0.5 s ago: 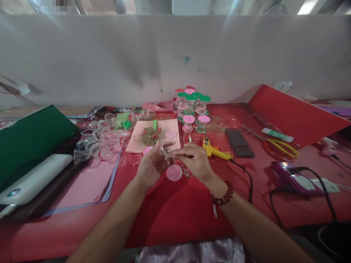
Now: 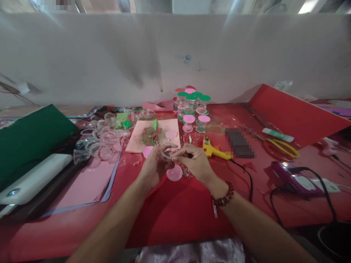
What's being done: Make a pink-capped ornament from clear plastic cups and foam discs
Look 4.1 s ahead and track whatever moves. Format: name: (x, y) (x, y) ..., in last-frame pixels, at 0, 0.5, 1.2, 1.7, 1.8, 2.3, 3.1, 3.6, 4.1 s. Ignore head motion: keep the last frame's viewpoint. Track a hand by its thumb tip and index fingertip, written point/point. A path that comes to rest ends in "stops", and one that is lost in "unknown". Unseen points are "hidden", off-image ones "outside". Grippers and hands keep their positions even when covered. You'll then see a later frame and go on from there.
small dark-handled craft knife: (185, 155) (184, 154) (195, 143) (183, 152) (180, 156) (182, 156) (186, 150) (184, 153) (181, 158)
left hand: (167, 148)/(174, 147) (165, 147)/(172, 145) (161, 145)/(169, 144) (162, 142)/(168, 144) (164, 143)/(170, 144) (166, 145)/(171, 146) (168, 148)/(173, 149) (165, 146)/(169, 146) (166, 147)/(170, 147)
right hand: (171, 157)/(172, 158) (172, 154)/(176, 157) (189, 140)/(190, 144) (172, 154)/(170, 148) (169, 158)/(166, 154) (171, 159)/(167, 158) (179, 148)/(180, 151) (174, 152)/(179, 157) (169, 160)/(165, 161)

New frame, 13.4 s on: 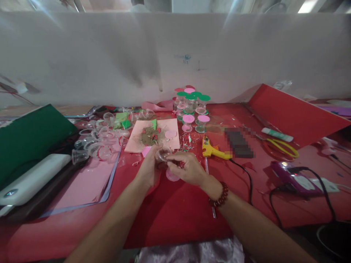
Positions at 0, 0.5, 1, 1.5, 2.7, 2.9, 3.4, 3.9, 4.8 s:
small dark-handled craft knife: (177, 162) (178, 161) (180, 160) (179, 160) (179, 158) (179, 158) (181, 157) (190, 151) (182, 157)
right hand: (169, 164)/(162, 163) (167, 162)/(165, 165) (169, 162)/(165, 168) (172, 162)/(165, 166) (168, 160)/(169, 162) (169, 160)/(170, 161) (173, 156)/(175, 158) (180, 147)/(182, 159) (172, 158)/(169, 158)

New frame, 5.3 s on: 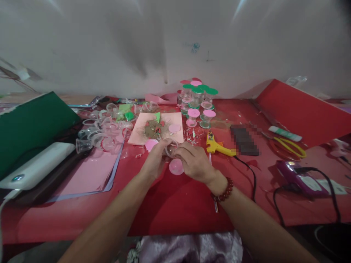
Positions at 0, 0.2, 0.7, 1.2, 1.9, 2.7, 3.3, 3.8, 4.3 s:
clear plastic cup: (171, 150) (172, 150) (172, 149) (172, 148) (169, 143) (176, 141) (179, 143) (181, 149) (173, 139)
small dark-handled craft knife: hidden hidden hidden (185, 152) (194, 142) (193, 142) (196, 143) (195, 144) (197, 140)
left hand: (171, 141)/(175, 145) (171, 140)/(176, 146) (171, 140)/(176, 143) (170, 140)/(175, 142) (166, 139)/(173, 136) (177, 148)/(175, 131) (184, 154)/(179, 133) (187, 157)/(184, 139) (171, 142)/(172, 132)
right hand: (177, 156)/(172, 157) (179, 154)/(175, 157) (182, 152)/(177, 156) (180, 152)/(178, 155) (187, 140)/(187, 145) (183, 142)/(184, 141) (187, 139)/(185, 139) (190, 143)/(188, 146) (189, 138)/(189, 140)

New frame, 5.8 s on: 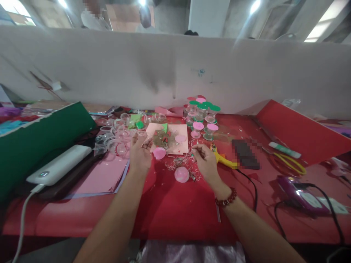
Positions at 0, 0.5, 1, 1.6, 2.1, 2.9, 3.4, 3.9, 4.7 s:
clear plastic cup: (145, 142) (148, 138) (150, 140) (156, 137) (149, 141) (159, 136) (160, 132) (159, 134) (167, 134)
small dark-handled craft knife: (199, 150) (195, 154) (194, 156) (197, 153) (196, 155) (194, 156) stops
left hand: (147, 135)/(141, 133) (155, 141)/(150, 131) (156, 144)/(154, 134) (165, 139)/(159, 130) (154, 144)/(151, 132) (167, 140)/(163, 131) (165, 136)/(160, 128) (163, 137)/(160, 129) (168, 140)/(170, 129)
right hand: (194, 150)/(192, 150) (190, 153)/(188, 153) (190, 155)/(186, 154) (192, 153)/(189, 152) (191, 154)/(188, 153) (189, 155)/(185, 154) stops

